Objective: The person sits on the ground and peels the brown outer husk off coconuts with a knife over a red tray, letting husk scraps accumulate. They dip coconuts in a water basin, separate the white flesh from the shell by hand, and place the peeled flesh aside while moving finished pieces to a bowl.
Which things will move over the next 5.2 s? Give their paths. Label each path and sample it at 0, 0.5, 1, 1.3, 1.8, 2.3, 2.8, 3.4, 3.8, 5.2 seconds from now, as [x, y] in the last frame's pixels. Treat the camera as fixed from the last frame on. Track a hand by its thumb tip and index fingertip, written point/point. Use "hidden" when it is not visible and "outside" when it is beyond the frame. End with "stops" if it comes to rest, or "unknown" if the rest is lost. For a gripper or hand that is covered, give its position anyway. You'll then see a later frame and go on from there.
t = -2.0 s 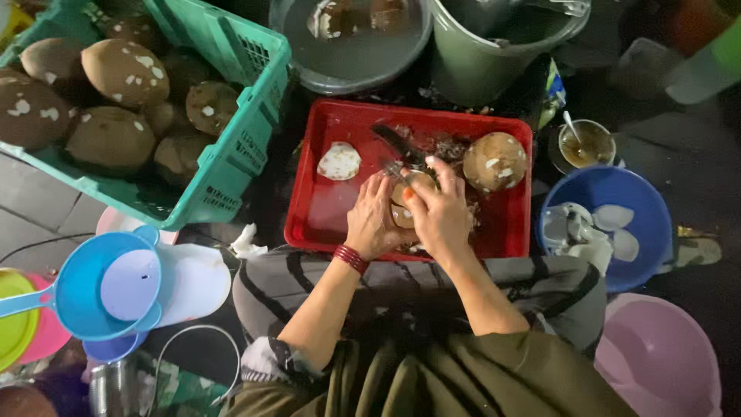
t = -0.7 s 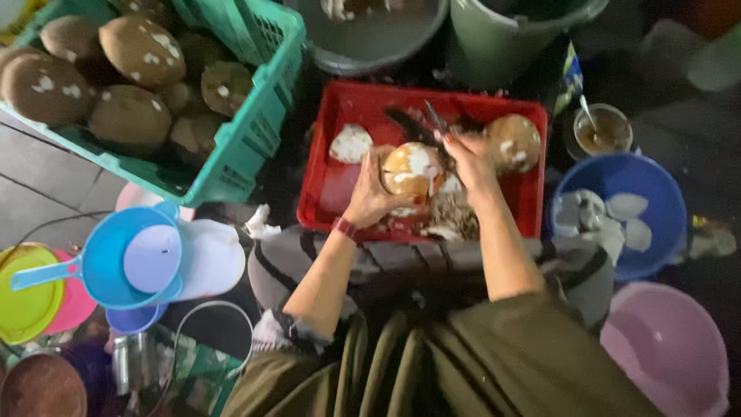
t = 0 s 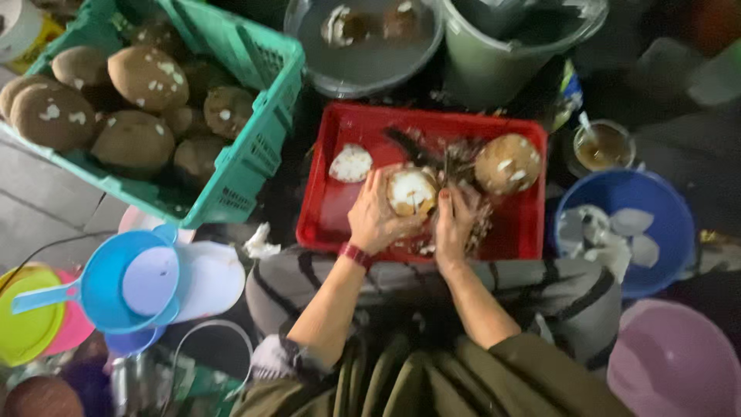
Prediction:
partly peeled coconut half: [411, 192] [407, 184] [406, 188] [404, 186] [408, 189] [412, 189] [404, 173] [415, 177] [419, 187] [434, 188]
metal hand peeler: [446, 171] [438, 171] [437, 169] [436, 169] [421, 151] [427, 153] [437, 171] [430, 147] [453, 149] [460, 167]
left hand: [425, 217]/[400, 165] [418, 209]/[391, 158] [416, 216]/[400, 171] [415, 215]/[401, 166] [418, 214]/[398, 163] [422, 210]/[401, 165] [415, 193]/[389, 156] [416, 205]/[406, 155] [425, 230]/[386, 160] [440, 221]/[420, 172]
right hand: [447, 192]/[441, 179] [440, 188]/[439, 176] [426, 187]/[431, 169] [423, 176]/[426, 168] [422, 173]/[420, 169] [427, 164]/[420, 160] [442, 179]/[438, 168] [424, 171]/[427, 160] [457, 167]/[453, 157] [450, 186]/[443, 183]

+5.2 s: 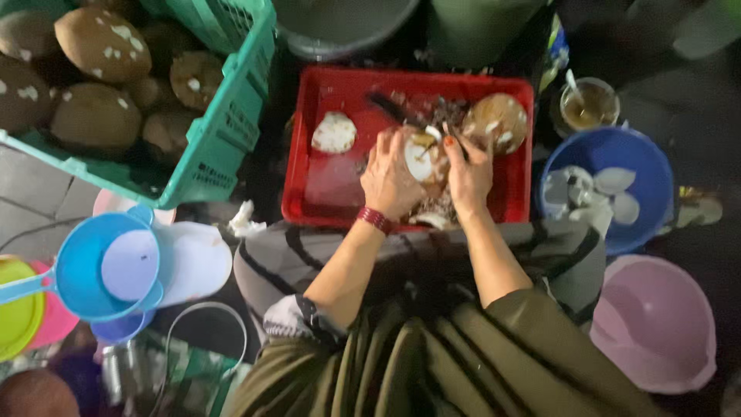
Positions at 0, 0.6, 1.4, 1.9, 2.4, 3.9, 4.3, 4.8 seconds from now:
partly peeled coconut half: [423, 156] [426, 156] [420, 154] [415, 150] [424, 152] [420, 136] [422, 134] [426, 131]
metal hand peeler: [449, 132] [446, 119] [425, 123] [457, 112] [405, 148] [399, 135] [399, 127] [403, 126]
left hand: [430, 190]/[407, 140] [433, 190]/[412, 134] [435, 185]/[400, 130] [429, 164]/[384, 131] [436, 170]/[412, 121] [431, 162]/[389, 121] [426, 157]/[399, 122] [427, 148]/[394, 116]
right hand: [439, 153]/[431, 150] [437, 138]/[439, 139] [421, 139]/[423, 140] [460, 134]/[452, 128] [429, 157]/[430, 144] [415, 144]/[418, 127] stops

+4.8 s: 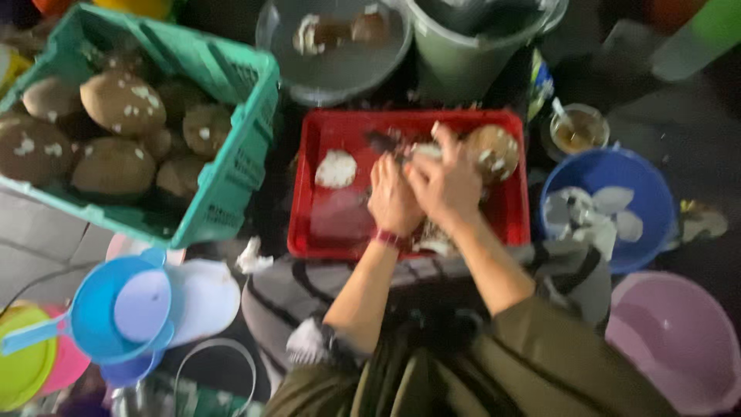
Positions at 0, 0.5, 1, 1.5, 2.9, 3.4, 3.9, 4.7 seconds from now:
partly peeled coconut half: [424, 159] [425, 173] [423, 168] [419, 171] [413, 175] [421, 179] [413, 170] [418, 172]
metal hand peeler: [402, 155] [431, 118] [425, 124] [447, 137] [422, 154] [437, 127] [430, 129] [420, 131]
left hand: [426, 175]/[392, 147] [436, 198]/[406, 156] [438, 197]/[400, 159] [432, 206]/[400, 150] [432, 203]/[407, 150] [421, 216]/[415, 154] [422, 200]/[407, 148] [423, 203]/[409, 150]
right hand: [412, 167]/[414, 154] [433, 142]/[439, 132] [433, 146]/[436, 145] [445, 165]/[444, 165] [436, 165]/[437, 165] [442, 149]/[432, 144] [431, 160]/[429, 158] [429, 161]/[428, 164]

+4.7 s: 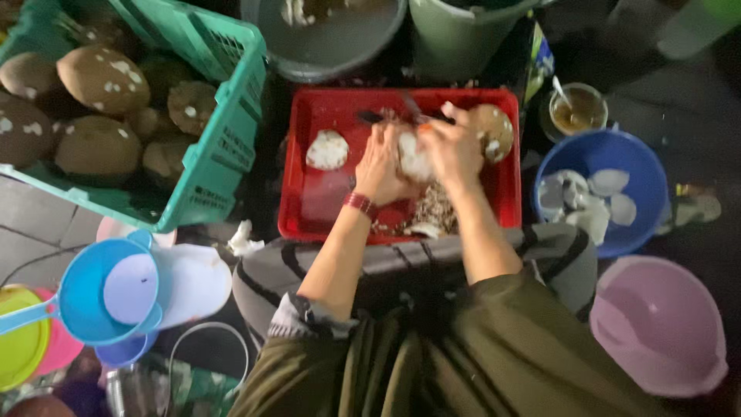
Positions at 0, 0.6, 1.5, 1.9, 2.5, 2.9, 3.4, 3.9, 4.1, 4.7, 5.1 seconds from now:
partly peeled coconut half: [412, 155] [415, 157] [411, 162] [412, 153] [413, 154] [417, 161] [423, 179] [417, 173] [419, 173] [421, 162] [416, 169]
metal hand peeler: [415, 112] [428, 107] [432, 126] [429, 127] [438, 125] [456, 122] [463, 120] [402, 162] [437, 131] [391, 172] [408, 149]
left hand: [416, 188]/[403, 132] [417, 190]/[406, 131] [424, 190]/[400, 134] [407, 169]/[400, 122] [425, 179]/[393, 127] [424, 196]/[412, 118] [424, 220]/[426, 139] [434, 188]/[406, 136] [424, 206]/[406, 149] [423, 167]/[409, 127] [418, 184]/[394, 144]
right hand: [423, 144]/[423, 148] [429, 128]/[420, 123] [437, 145]/[433, 141] [433, 145]/[434, 141] [444, 142]/[440, 138] [461, 144]/[451, 143] [468, 142]/[454, 137] [427, 170]/[429, 161] [438, 154]/[433, 158] [418, 181]/[416, 165] [427, 161]/[426, 159]

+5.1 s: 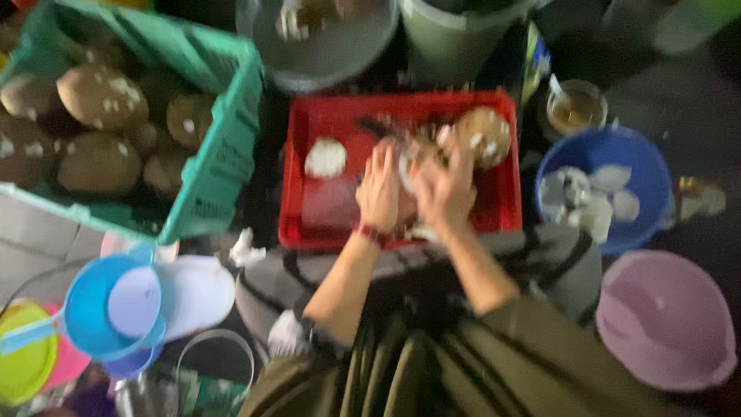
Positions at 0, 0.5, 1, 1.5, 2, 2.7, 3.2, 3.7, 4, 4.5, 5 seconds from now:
partly peeled coconut half: [415, 168] [416, 165] [405, 157] [410, 152] [410, 159] [408, 164] [411, 168] [411, 165] [410, 165] [399, 157] [398, 155]
metal hand peeler: [405, 148] [434, 115] [391, 166] [427, 105] [432, 117] [390, 162] [417, 129] [433, 133] [416, 132] [429, 133] [422, 127]
left hand: [417, 184]/[391, 143] [432, 199]/[404, 141] [425, 178]/[404, 127] [422, 191]/[397, 133] [432, 188]/[394, 130] [420, 179]/[398, 141] [426, 201]/[399, 149] [425, 180]/[395, 145] [423, 179]/[389, 144] [401, 162]/[374, 126] [417, 182]/[381, 118]
right hand: [424, 160]/[423, 158] [437, 134]/[426, 128] [418, 167]/[414, 151] [429, 136]/[418, 131] [439, 135]/[428, 135] [419, 158]/[417, 156] [416, 141]/[419, 144] [439, 145]/[443, 138] [406, 146]/[413, 142] [443, 153]/[435, 154] [433, 150]/[428, 154]

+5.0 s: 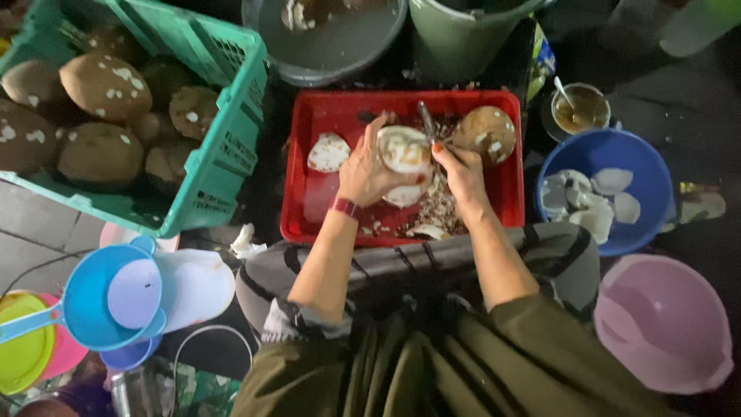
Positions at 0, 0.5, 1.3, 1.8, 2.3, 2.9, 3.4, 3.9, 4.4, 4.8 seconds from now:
partly peeled coconut half: [404, 152] [411, 159] [410, 159] [411, 160] [409, 157] [277, 152] [296, 95] [329, 35] [311, 13] [384, 36]
metal hand peeler: [428, 125] [425, 135] [395, 153] [416, 137] [435, 121] hidden hidden hidden hidden hidden
small white coconut flesh piece: [328, 153] [328, 153] [328, 153] [328, 153] [328, 153] [330, 160] [331, 166] [358, 30] outside [412, 16]
left hand: [423, 180]/[387, 114] [423, 194]/[392, 137] [426, 197]/[383, 138] [422, 199]/[397, 137] [421, 184]/[397, 133] [239, 175]/[264, 144] [273, 118]/[277, 93] [335, 31]/[331, 34] [297, 31]/[286, 4] [365, 52]/[364, 25]
right hand: [439, 148]/[434, 152] [425, 157]/[422, 155] [420, 160]/[420, 154] [425, 168]/[424, 159] [441, 146]/[443, 143] [323, 159]/[327, 129] [350, 171]/[358, 162] [370, 30]/[371, 21] [377, 4]/outside [412, 37]/outside

